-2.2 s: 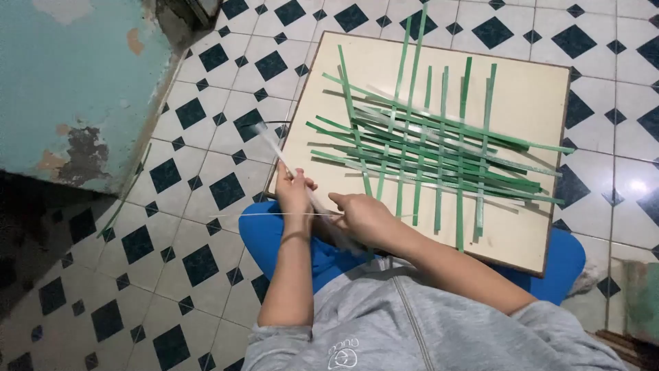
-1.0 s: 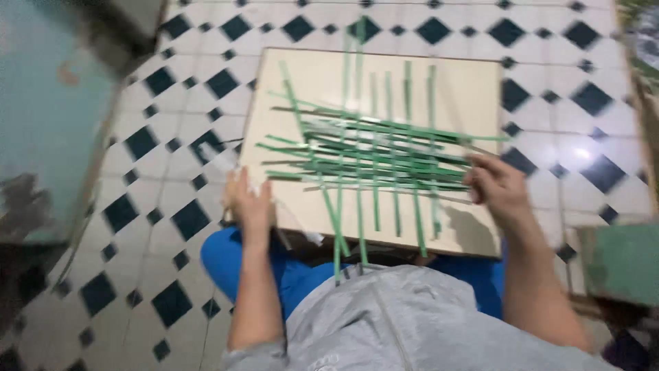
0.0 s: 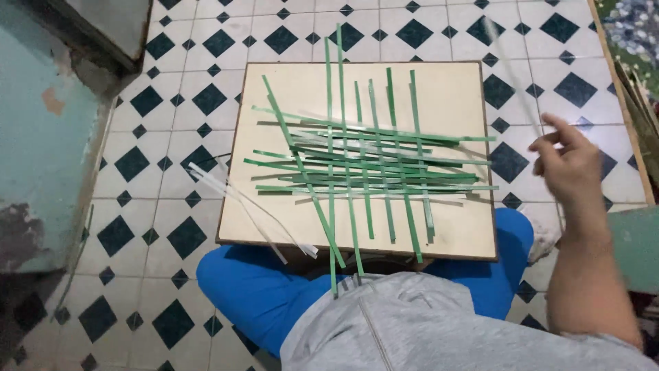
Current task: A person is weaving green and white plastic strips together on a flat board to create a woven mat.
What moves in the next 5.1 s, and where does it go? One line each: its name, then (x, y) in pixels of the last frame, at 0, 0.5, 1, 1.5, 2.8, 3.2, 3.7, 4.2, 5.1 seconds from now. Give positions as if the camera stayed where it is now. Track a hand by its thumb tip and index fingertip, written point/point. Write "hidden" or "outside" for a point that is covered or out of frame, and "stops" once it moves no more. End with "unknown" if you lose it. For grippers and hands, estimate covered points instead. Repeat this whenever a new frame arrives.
single white plastic strip: (535, 122) (359, 174) (357, 167) stops
green plastic strip: (303, 171) (303, 171) (295, 178) (301, 174) (313, 154) (313, 160) (313, 161) (317, 170) (313, 175)
left hand: (93, 295)/(74, 299) (306, 193)/(290, 142) (307, 210)/(306, 143) (312, 176)/(300, 178) (305, 192)/(308, 185) (306, 204)/(292, 190) (307, 213)/(307, 206) (320, 213)/(317, 203) (308, 194)/(316, 141)
right hand: (539, 141)/(544, 113) (396, 197)/(396, 164) (383, 223)/(392, 166) (383, 221)/(393, 166) (378, 219)/(393, 164) stops

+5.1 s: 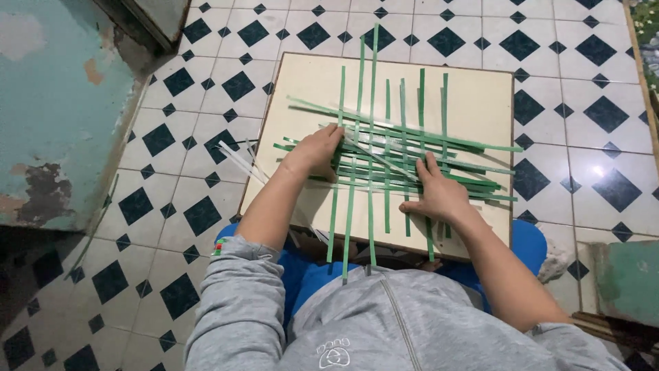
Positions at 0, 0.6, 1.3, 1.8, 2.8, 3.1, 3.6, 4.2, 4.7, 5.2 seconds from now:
single white plastic strip: (383, 163) (383, 163) (383, 163) (383, 163) (380, 143) (376, 142) (377, 144) (561, 82) (547, 113) (540, 115)
left hand: (329, 184)/(342, 133) (334, 187)/(360, 131) (340, 185)/(360, 133) (334, 183)/(355, 135) (332, 179)/(355, 127) stops
right hand: (395, 211)/(418, 164) (393, 213)/(417, 166) (393, 211)/(417, 167) (390, 201)/(410, 170) (384, 145)/(382, 127) (383, 145)/(379, 128) (384, 145)/(378, 127) (550, 84)/(546, 76) (543, 108)/(535, 116) (540, 117)/(533, 122)

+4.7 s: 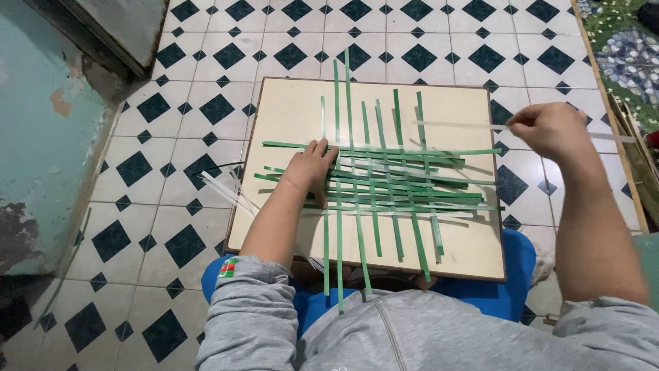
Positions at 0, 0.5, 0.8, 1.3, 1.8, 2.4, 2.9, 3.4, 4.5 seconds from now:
single white plastic strip: (520, 129) (513, 130) (532, 124) (529, 130) (496, 119) (462, 136) (451, 139) (473, 140) (461, 142)
right hand: (515, 122)/(508, 129) (513, 130)/(506, 134) (527, 124)/(524, 126) (521, 130)/(519, 135) (491, 123)/(485, 117) (452, 145)/(443, 139) (446, 144)/(440, 135) (462, 145)/(457, 139) (433, 143)/(430, 136)

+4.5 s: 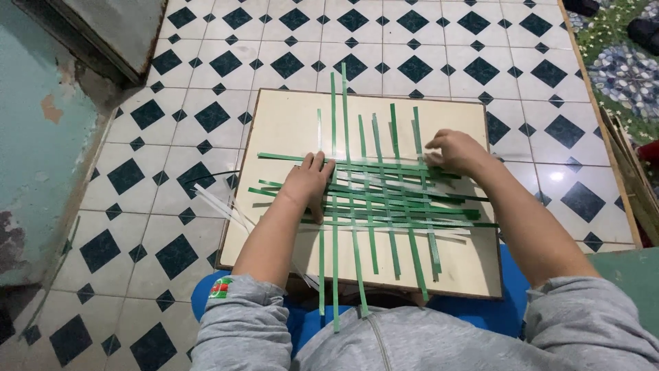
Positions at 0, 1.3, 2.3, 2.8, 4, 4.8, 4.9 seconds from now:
single white plastic strip: (458, 158) (427, 164) (421, 161) (427, 160) (407, 163) (395, 155) (397, 153)
left hand: (319, 219)/(332, 163) (319, 217)/(334, 162) (318, 216)/(334, 163) (317, 217)/(333, 164) (319, 210)/(334, 163) (323, 196)/(334, 171) (321, 197)/(334, 170)
right hand: (430, 157)/(427, 150) (356, 151)/(360, 155) (368, 148)/(365, 148) (373, 159)/(374, 158) (339, 150)/(343, 149) (326, 150)/(325, 148) (331, 150)/(331, 148)

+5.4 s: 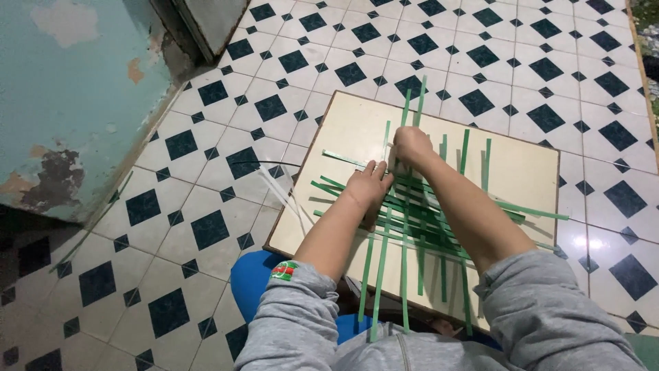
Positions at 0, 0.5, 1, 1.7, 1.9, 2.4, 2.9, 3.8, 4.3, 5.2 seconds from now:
single white plastic strip: (453, 170) (451, 168) (450, 169) (449, 168) (450, 170) (443, 173) (431, 172) (431, 173) stops
left hand: (377, 202)/(394, 178) (371, 209)/(389, 180) (368, 212)/(387, 181) (370, 207)/(389, 179) (371, 206)/(390, 179) (370, 209)/(390, 182) (375, 215)/(379, 199) (365, 225)/(389, 174) (368, 230)/(391, 175) (437, 222)/(424, 182)
right hand: (399, 149)/(396, 149) (395, 142)/(391, 144) (390, 150)/(388, 150) (385, 153)/(381, 148) (393, 156)/(394, 152) (384, 161)/(386, 159) (368, 161)/(370, 154) (414, 170)/(408, 164) (458, 175)/(455, 166) (468, 187)/(465, 184)

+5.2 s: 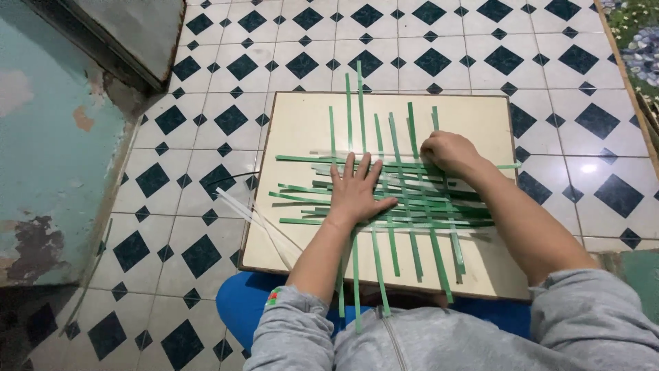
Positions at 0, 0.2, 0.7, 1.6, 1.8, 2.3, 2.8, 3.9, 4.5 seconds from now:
right hand: (427, 156)/(424, 154) (421, 154)/(419, 154) (426, 151)/(423, 145) (447, 150)/(448, 141) (444, 153)/(443, 148) (447, 151)/(443, 148) (448, 146)/(439, 146) (438, 166)/(422, 155) (402, 155)/(402, 152)

